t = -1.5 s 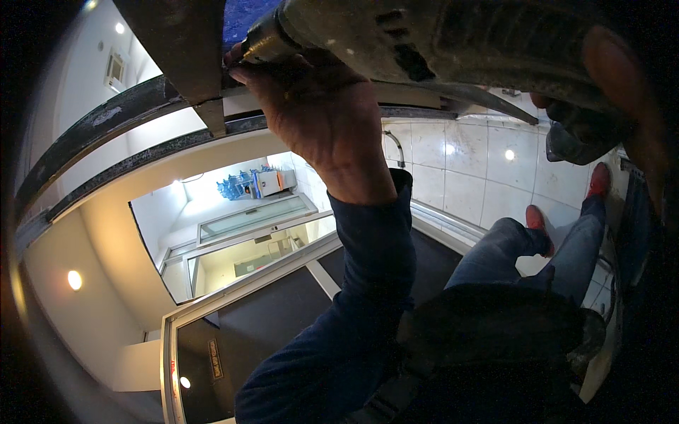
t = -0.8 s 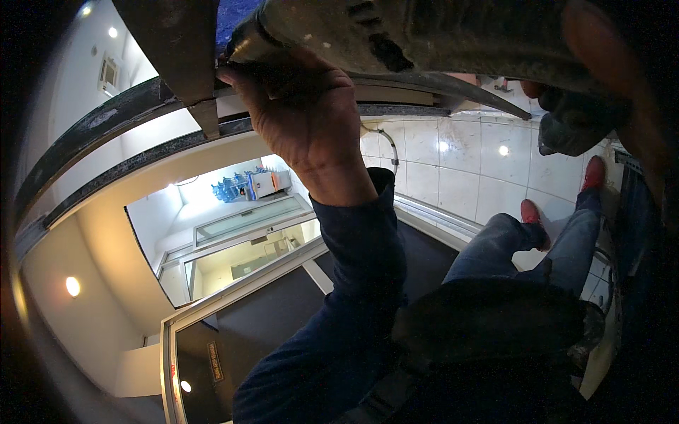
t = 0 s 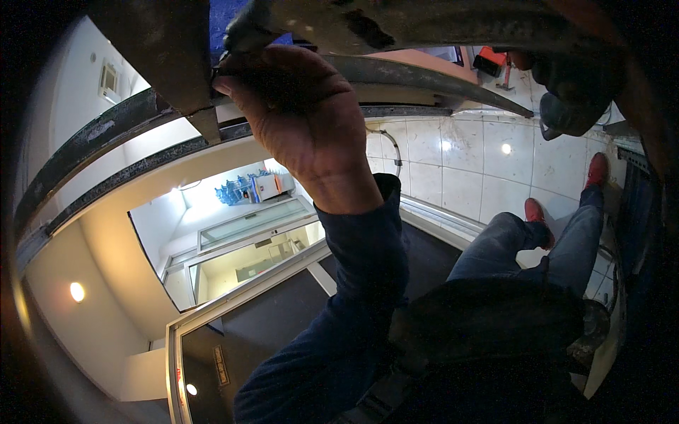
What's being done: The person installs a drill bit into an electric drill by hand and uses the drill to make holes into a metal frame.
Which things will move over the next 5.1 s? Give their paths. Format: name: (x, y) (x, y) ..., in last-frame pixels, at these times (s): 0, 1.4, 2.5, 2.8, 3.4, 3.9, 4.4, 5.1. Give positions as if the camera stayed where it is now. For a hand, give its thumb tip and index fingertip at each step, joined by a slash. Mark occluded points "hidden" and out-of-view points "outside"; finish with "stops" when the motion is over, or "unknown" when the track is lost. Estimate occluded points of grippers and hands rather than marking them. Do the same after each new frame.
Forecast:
green corded electric drill: (456, 23) (643, 211) (445, 329) (483, 243) (534, 199) (545, 189) (515, 155) (405, 159)
small metal screw: (215, 71) hidden (285, 175) (428, 137) (484, 128) (501, 127) (472, 127) (380, 164)
left hand: (219, 83)/(236, 59) (246, 55)/(248, 32) (283, 175)/(287, 177) (429, 155)/(441, 153) (497, 154)/(498, 157) (504, 122)/(503, 127) (472, 130)/(471, 129) (378, 167)/(381, 164)

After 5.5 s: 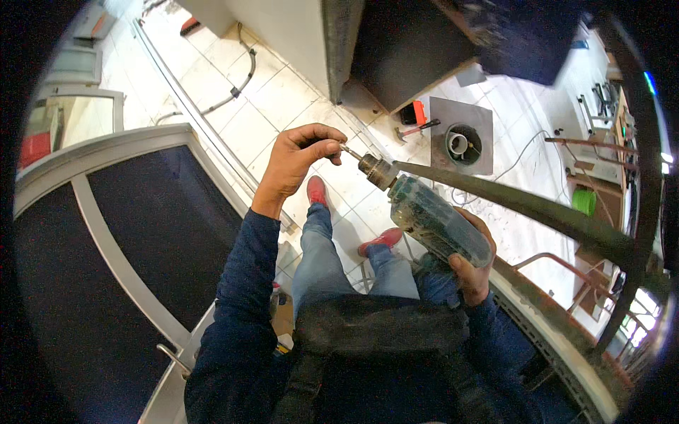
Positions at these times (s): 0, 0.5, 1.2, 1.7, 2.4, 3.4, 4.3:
green corded electric drill: (435, 223) (510, 292) (532, 313) (532, 304) (572, 289) (583, 283) (584, 289)
small metal screw: (342, 145) (465, 218) (500, 259) (581, 245) (617, 245) (660, 222) (591, 316)
left hand: (336, 145)/(341, 138) (459, 220)/(460, 212) (494, 265)/(498, 259) (585, 249)/(580, 237) (617, 252)/(618, 238) (656, 224)/(661, 222) (641, 247)/(644, 238)
right hand: (452, 259)/(455, 211) (520, 324)/(522, 275) (539, 340)/(546, 290) (529, 330)/(538, 299) (568, 321)/(577, 279) (577, 301)/(593, 272) (575, 305)/(593, 278)

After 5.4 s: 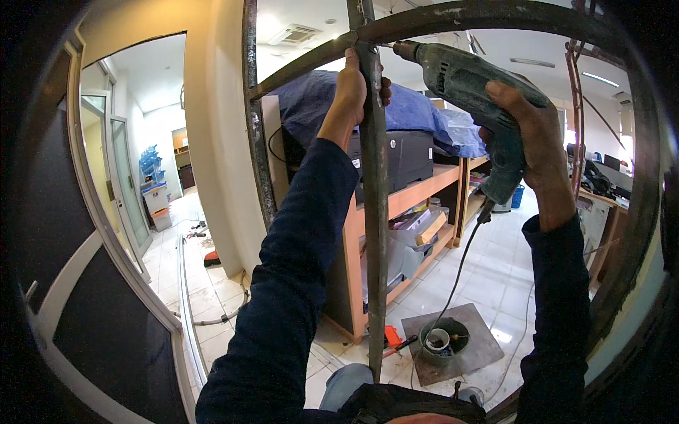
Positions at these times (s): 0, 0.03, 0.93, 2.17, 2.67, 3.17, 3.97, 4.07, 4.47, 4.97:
green corded electric drill: (477, 87) (479, 86) (479, 86) (492, 144) (512, 323) (522, 399) (472, 410) (457, 407) outside outside
small metal screw: (377, 46) (377, 45) (382, 44) hidden hidden hidden (387, 352) (381, 357) (347, 386) (432, 300)
left hand: (345, 48)/(381, 68) (345, 48)/(382, 68) (345, 47)/(380, 66) (346, 70)/(378, 81) (336, 324)/(334, 325) (383, 370)/(384, 368) (386, 345)/(387, 350) (371, 345)/(371, 348) (344, 379)/(346, 384) (426, 287)/(432, 298)
right hand: (497, 81)/(488, 89) (497, 82)/(489, 89) (489, 89)/(488, 88) (482, 109)/(484, 94) (533, 327)/(517, 307) (517, 406)/(539, 386) (475, 420)/(500, 411) (460, 416)/(479, 410) outside outside

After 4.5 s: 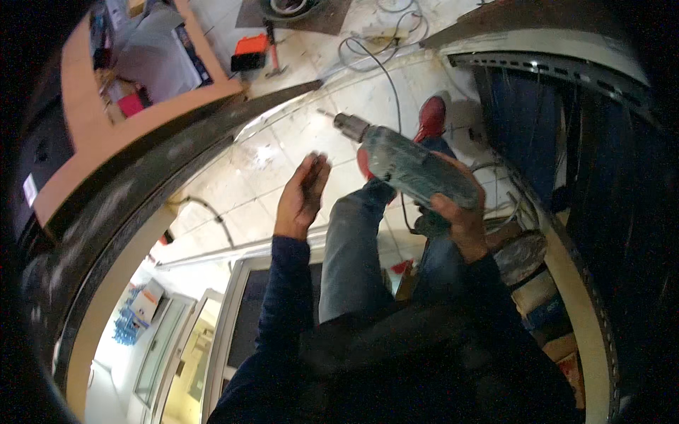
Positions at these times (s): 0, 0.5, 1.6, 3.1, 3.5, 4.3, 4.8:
green corded electric drill: (416, 172) (479, 317) hidden hidden hidden hidden hidden
small metal screw: (316, 156) (246, 155) hidden hidden hidden hidden (58, 350)
left hand: (306, 159)/(312, 154) (201, 152)/(238, 151) unknown
right hand: (437, 198)/(438, 155) (483, 366)/(521, 285) unknown

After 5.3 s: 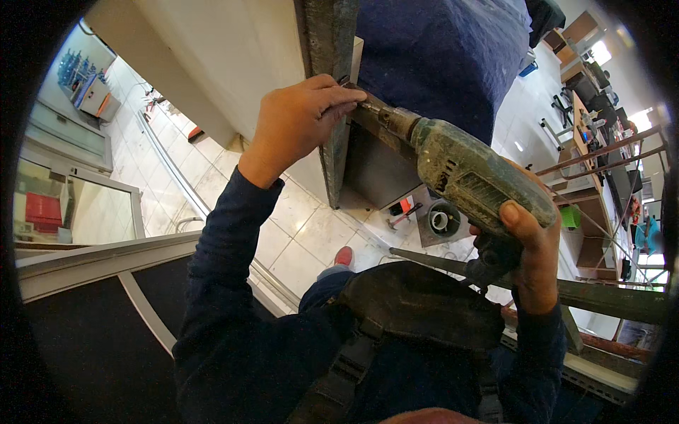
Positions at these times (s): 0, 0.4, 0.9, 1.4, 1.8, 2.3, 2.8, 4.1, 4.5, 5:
green corded electric drill: (480, 180) (478, 177) (468, 167) (474, 164) (478, 160) (479, 171) (480, 163) stops
left hand: (345, 106)/(362, 92) (349, 103)/(358, 90) (343, 107)/(354, 88) (351, 95)/(358, 85) (350, 97)/(357, 85) (377, 119)/(381, 98) (348, 102)/(356, 89) (335, 100)/(351, 84) stops
right hand: (513, 200)/(502, 165) (512, 200)/(500, 163) (501, 193)/(485, 160) (512, 183)/(499, 154) (516, 170)/(498, 149) (517, 194)/(498, 168) (521, 183)/(501, 157) stops

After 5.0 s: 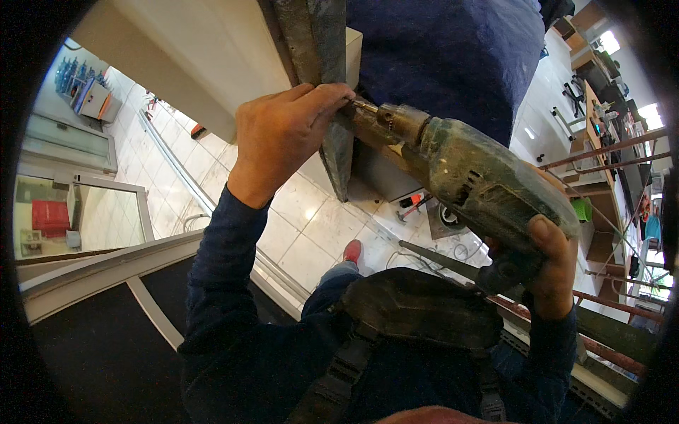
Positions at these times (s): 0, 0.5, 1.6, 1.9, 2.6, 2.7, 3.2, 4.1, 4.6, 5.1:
green corded electric drill: (495, 185) (499, 200) (479, 181) (497, 183) (507, 204) (508, 204) (506, 219) (512, 207) (510, 213) (503, 196)
small metal screw: (349, 100) hidden hidden hidden (354, 114) (353, 115) (354, 131) (364, 118) (370, 121) (356, 96)
left hand: (329, 105)/(346, 92) (443, 151)/(442, 110) (341, 129)/(343, 104) (334, 115)/(334, 92) (343, 111)/(352, 106) (342, 111)/(352, 108) (347, 123)/(350, 126) (353, 123)/(360, 116) (352, 117)/(371, 109) (358, 100)/(384, 92)
right hand: (541, 213)/(520, 168) (536, 211)/(511, 167) (527, 209)/(505, 164) (544, 214)/(516, 169) (552, 240)/(526, 181) (551, 243)/(525, 181) (541, 268)/(524, 195) (556, 246)/(527, 187) (547, 259)/(531, 192) (546, 243)/(526, 181)

